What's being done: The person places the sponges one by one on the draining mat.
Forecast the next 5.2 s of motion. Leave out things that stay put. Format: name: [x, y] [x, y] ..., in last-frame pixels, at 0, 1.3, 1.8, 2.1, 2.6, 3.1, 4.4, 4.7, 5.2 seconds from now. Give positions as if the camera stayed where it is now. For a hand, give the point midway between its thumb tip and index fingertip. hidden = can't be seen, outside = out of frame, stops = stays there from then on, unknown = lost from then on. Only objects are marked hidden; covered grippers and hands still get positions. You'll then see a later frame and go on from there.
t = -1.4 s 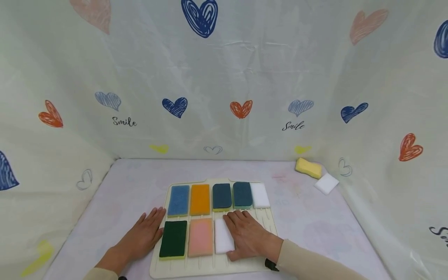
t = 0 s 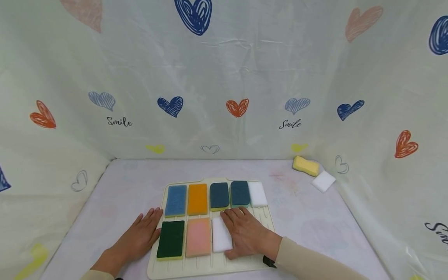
white rectangular sponge: [323, 181] [323, 181] [323, 180] [322, 179] [321, 178] [321, 177] [307, 184] [298, 185] [283, 193]
right hand: [220, 235] [322, 180] [328, 182] [328, 184] [325, 183] [326, 183] [312, 186] [302, 189] [285, 195]

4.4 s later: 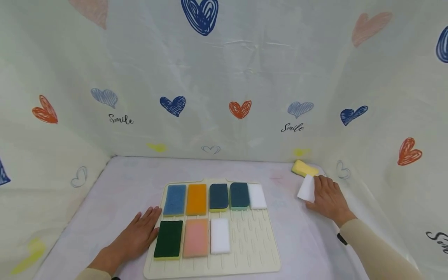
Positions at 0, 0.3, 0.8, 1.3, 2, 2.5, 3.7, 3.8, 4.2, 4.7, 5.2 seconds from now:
white rectangular sponge: [307, 189] [298, 190] [283, 197] [260, 214] [245, 232] [243, 234] stops
right hand: [313, 191] [302, 193] [284, 199] [260, 216] [243, 233] [241, 236] [239, 236] [239, 236] [238, 236] [239, 235] [256, 212]

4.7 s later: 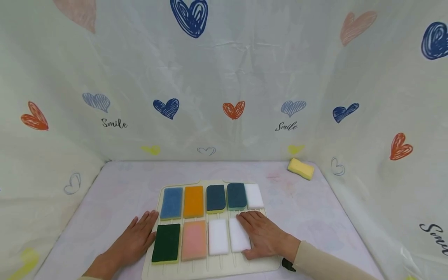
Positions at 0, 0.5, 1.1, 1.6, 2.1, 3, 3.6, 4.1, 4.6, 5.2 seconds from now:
yellow sponge: [300, 169] [300, 169] [300, 169] [298, 162] [300, 166] [296, 165] [295, 166] [287, 185] [281, 208] [263, 233]
right hand: [237, 235] [253, 211] [294, 178] [290, 173] [303, 181] [302, 169] [301, 171] [293, 186] [282, 209] [262, 232]

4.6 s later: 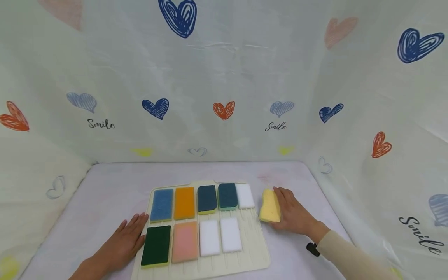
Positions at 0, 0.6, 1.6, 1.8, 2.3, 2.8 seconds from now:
yellow sponge: [270, 206] [253, 230] stops
right hand: [273, 207] [253, 230] stops

